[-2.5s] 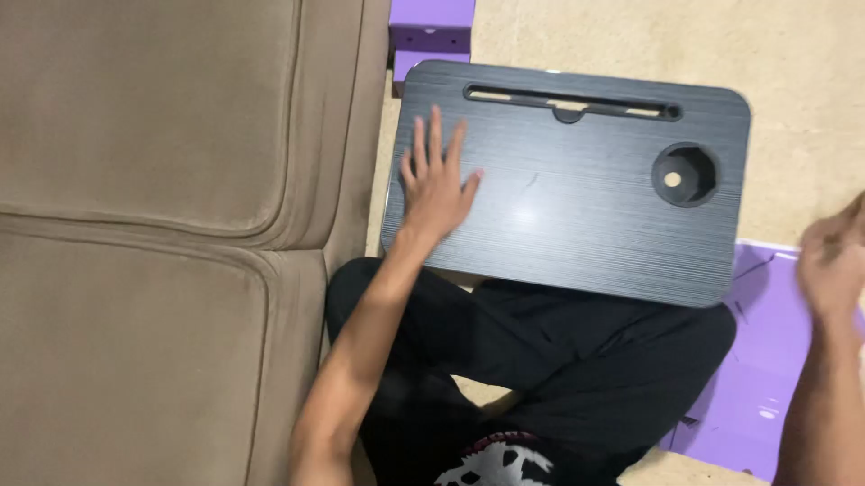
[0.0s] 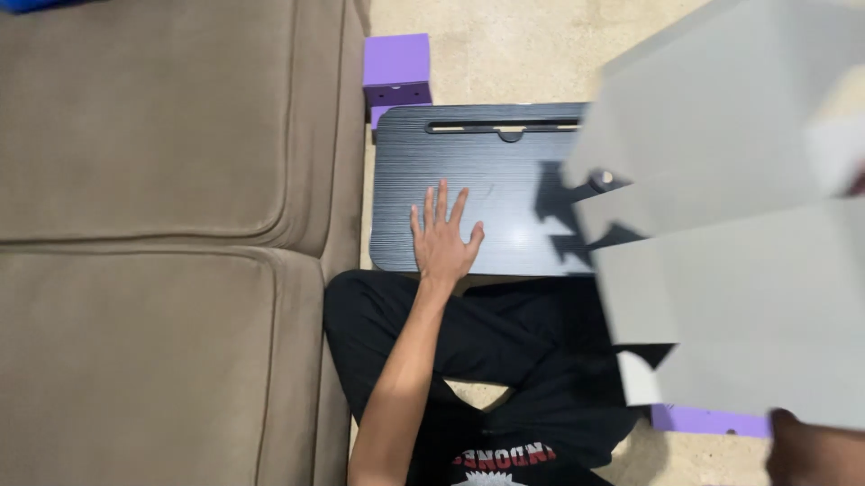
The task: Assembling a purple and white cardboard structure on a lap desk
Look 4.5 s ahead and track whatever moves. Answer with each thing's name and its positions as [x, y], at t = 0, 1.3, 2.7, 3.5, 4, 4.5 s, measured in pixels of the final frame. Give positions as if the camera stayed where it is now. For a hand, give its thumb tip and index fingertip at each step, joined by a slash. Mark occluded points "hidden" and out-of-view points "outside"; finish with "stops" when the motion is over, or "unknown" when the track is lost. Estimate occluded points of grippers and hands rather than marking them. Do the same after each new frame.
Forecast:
purple and white die-cut cardboard sheet: hidden [545, 237] [520, 258] stops
left hand: [482, 224]/[466, 191] [489, 210]/[495, 194] [514, 213]/[515, 180] [502, 209]/[516, 176] stops

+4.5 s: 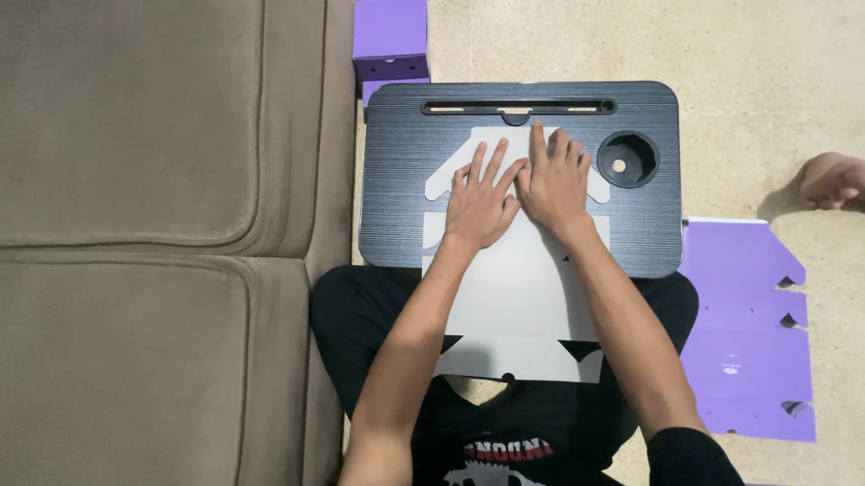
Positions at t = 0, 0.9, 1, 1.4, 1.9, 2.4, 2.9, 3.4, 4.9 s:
left hand: [510, 199]/[525, 162] [512, 198]/[521, 157] [512, 198]/[518, 156] [513, 198]/[516, 153] [511, 193]/[494, 149] stops
right hand: [525, 165]/[534, 125] [537, 163]/[525, 139] [536, 163]/[525, 143] [528, 167]/[514, 149] [568, 170]/[557, 150] [545, 161]/[536, 143] [516, 162]/[499, 143] [559, 164]/[549, 142] [514, 155]/[493, 143]

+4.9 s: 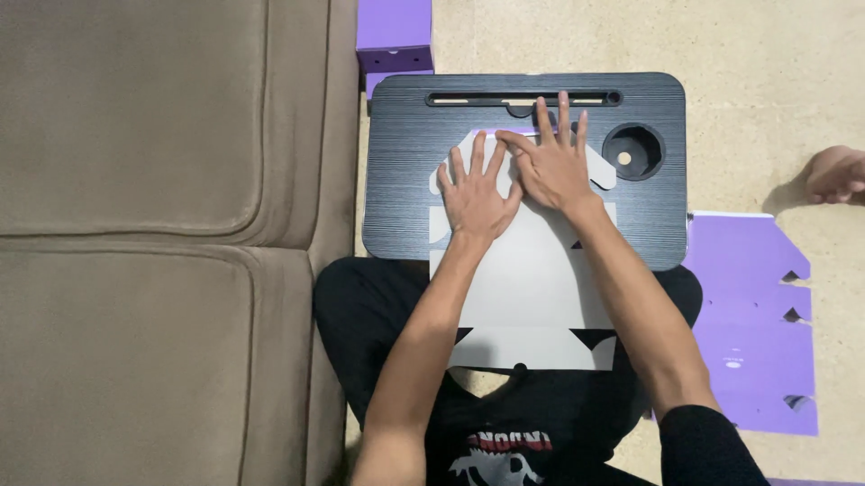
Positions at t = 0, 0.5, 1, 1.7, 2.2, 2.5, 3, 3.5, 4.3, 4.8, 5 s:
left hand: [517, 185]/[501, 141] [524, 180]/[503, 140] [526, 190]/[538, 160] [572, 189]/[540, 147] [563, 195]/[539, 149] [551, 173]/[540, 148] [535, 173]/[556, 148] [540, 174]/[552, 155] [540, 170]/[550, 150] stops
right hand: [519, 148]/[498, 136] [577, 168]/[564, 132] [598, 166]/[593, 151] [630, 155]/[633, 135] [575, 170]/[569, 159] [565, 178]/[564, 163] [569, 167]/[569, 148] [579, 131]/[590, 111] [572, 126]/[609, 97] stops

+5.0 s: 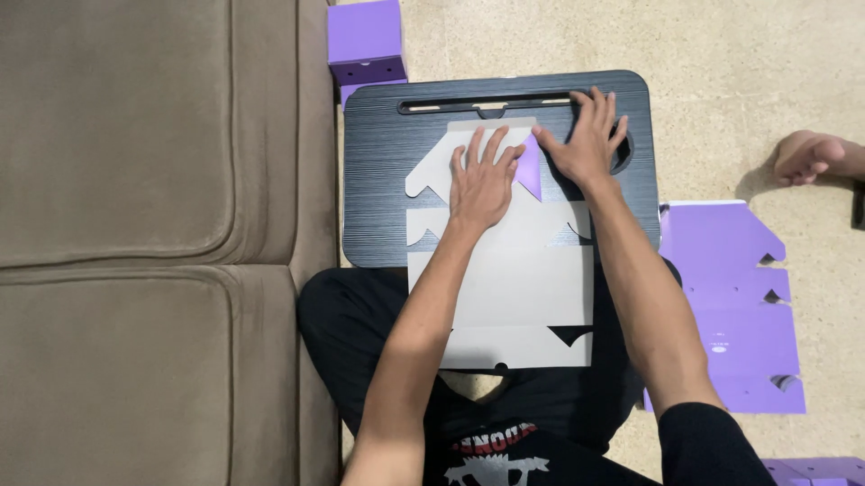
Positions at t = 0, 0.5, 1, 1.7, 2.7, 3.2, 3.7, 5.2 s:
right hand: [534, 128]/[572, 96] [533, 172]/[563, 111] [534, 204]/[565, 136] [535, 128]/[566, 88] [532, 188]/[550, 127] [528, 197]/[530, 132] [526, 195]/[538, 167] [531, 214]/[535, 181]

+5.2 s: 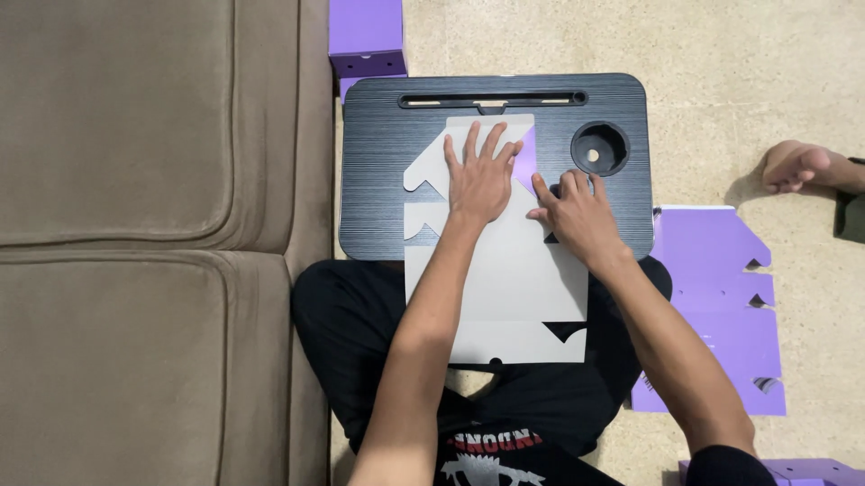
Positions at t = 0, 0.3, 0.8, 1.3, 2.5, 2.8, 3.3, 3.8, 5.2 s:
left hand: [510, 160]/[519, 149] [510, 160]/[519, 151] [513, 163]/[521, 151] [511, 160]/[519, 152] [514, 130]/[502, 118] [522, 143]/[507, 125] [477, 135]/[486, 118] [419, 172]/[416, 163] [451, 162]/[453, 137]
right hand: [530, 212]/[535, 180] [528, 228]/[536, 197] [541, 158]/[535, 130] [538, 199]/[534, 173] [477, 209]/[475, 189] [480, 192]/[501, 154] [480, 188]/[497, 148] [482, 186]/[498, 147] [475, 178]/[477, 171]

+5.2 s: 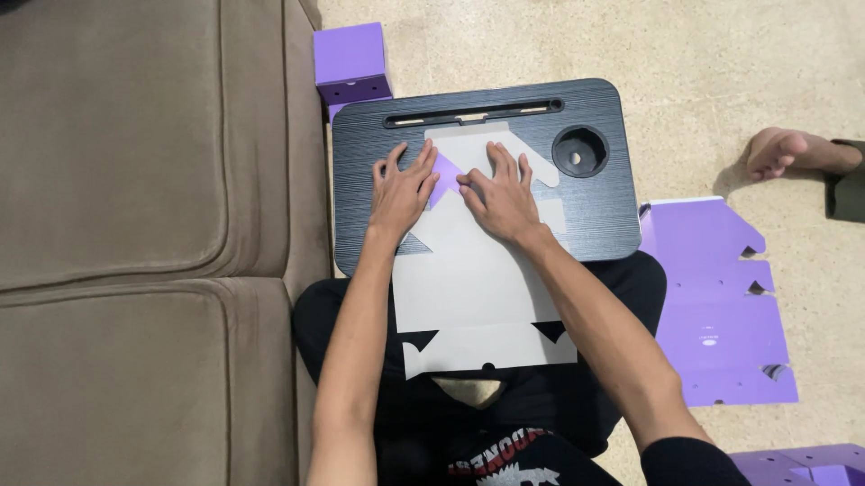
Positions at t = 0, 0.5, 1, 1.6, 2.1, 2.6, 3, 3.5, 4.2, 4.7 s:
left hand: [436, 174]/[436, 150] [444, 200]/[436, 152] [439, 173]/[437, 159] [445, 170]/[437, 155] [446, 196]/[438, 151] [445, 193]/[438, 150] [431, 176]/[438, 149] [430, 173]/[438, 149] [447, 211]/[437, 151] [444, 171]/[439, 151]

